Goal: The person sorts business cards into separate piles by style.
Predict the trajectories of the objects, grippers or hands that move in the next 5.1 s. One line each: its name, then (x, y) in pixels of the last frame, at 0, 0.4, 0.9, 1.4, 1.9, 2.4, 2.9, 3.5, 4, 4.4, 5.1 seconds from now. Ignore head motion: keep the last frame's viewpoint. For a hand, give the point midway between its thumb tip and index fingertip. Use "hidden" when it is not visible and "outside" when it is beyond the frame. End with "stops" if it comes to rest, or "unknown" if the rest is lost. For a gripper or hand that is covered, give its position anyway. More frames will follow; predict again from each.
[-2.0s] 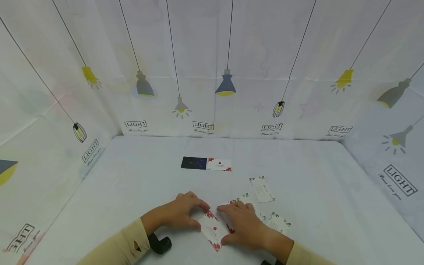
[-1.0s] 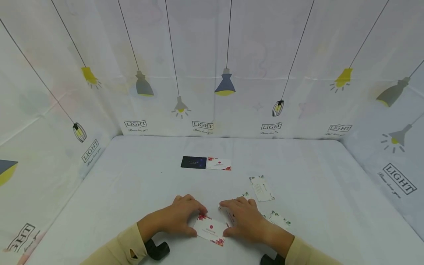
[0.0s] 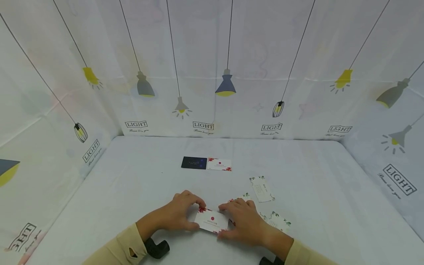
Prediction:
white business card with red flowers: (211, 222) (212, 222) (211, 220) (212, 208) (216, 190) (219, 171) (218, 167) stops
left hand: (208, 215) (208, 216) (206, 214) (207, 205) (211, 187) (216, 168) (215, 164) stops
right hand: (222, 219) (221, 220) (221, 218) (224, 207) (228, 189) (231, 170) (233, 164) stops

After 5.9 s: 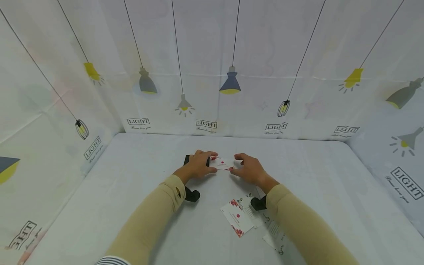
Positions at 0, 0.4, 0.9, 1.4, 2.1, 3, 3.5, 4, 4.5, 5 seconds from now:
white business card with red flowers: (237, 218) (237, 218) (237, 218) (237, 217) (232, 216) (230, 205) (229, 200) (227, 184) (225, 171) (224, 166)
left hand: (223, 162) (228, 165) (236, 183) (236, 205) (229, 207) (225, 200) (224, 196) (222, 182) (221, 168) (220, 163)
right hand: (237, 162) (234, 173) (237, 198) (242, 212) (243, 208) (239, 205) (240, 197) (238, 183) (237, 170) (238, 165)

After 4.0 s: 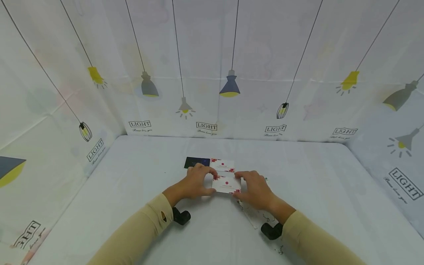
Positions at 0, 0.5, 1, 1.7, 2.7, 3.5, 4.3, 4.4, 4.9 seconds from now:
white business card with red flowers: (227, 185) (225, 172) (224, 167) (221, 164) (222, 164) (222, 164) (225, 163) stops
left hand: (222, 183) (221, 169) (220, 165) (218, 163) (219, 163) (219, 163) (235, 168) (239, 170) (256, 180)
right hand: (238, 183) (237, 171) (238, 166) (236, 163) (238, 163) (238, 163) (256, 174) (260, 178) (269, 188)

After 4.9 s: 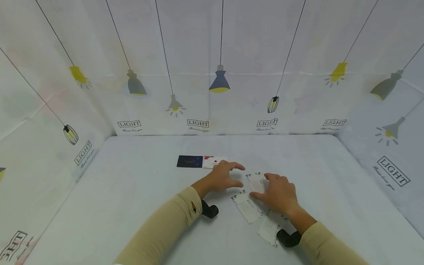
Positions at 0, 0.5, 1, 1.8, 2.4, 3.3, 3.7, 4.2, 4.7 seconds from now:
white business card with green leaves: (258, 184) (255, 186) (251, 186) (251, 185) (251, 186) (245, 167) stops
left hand: (248, 176) (249, 179) (248, 180) (245, 181) (246, 182) (240, 164) stops
right hand: (262, 183) (263, 184) (260, 183) (263, 182) (262, 183) (257, 164) stops

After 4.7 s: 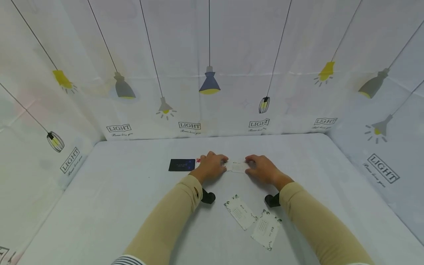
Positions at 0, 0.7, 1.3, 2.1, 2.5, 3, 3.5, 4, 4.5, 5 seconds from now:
white business card with green leaves: (241, 212) (241, 212) (241, 211) (238, 203) (238, 201) (237, 200) (237, 193) (238, 179) (238, 166) (237, 164)
left hand: (232, 163) (234, 169) (241, 196) (233, 199) (231, 197) (231, 196) (232, 190) (234, 177) (233, 163) (232, 163)
right hand: (250, 164) (252, 172) (247, 207) (253, 197) (249, 200) (249, 200) (251, 192) (252, 178) (252, 164) (250, 163)

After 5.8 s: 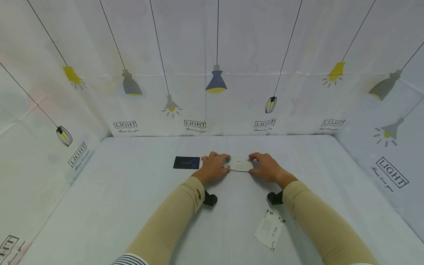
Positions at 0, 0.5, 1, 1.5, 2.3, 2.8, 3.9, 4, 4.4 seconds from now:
white business card with green leaves: (270, 230) (270, 230) (270, 230) (270, 230) (266, 229) (260, 226) (256, 220) stops
left hand: (235, 162) (235, 162) (241, 170) (256, 189) (260, 221) (259, 224) (256, 217) (256, 219) (254, 216)
right hand: (254, 163) (255, 163) (261, 178) (264, 199) (268, 218) (263, 213) stops

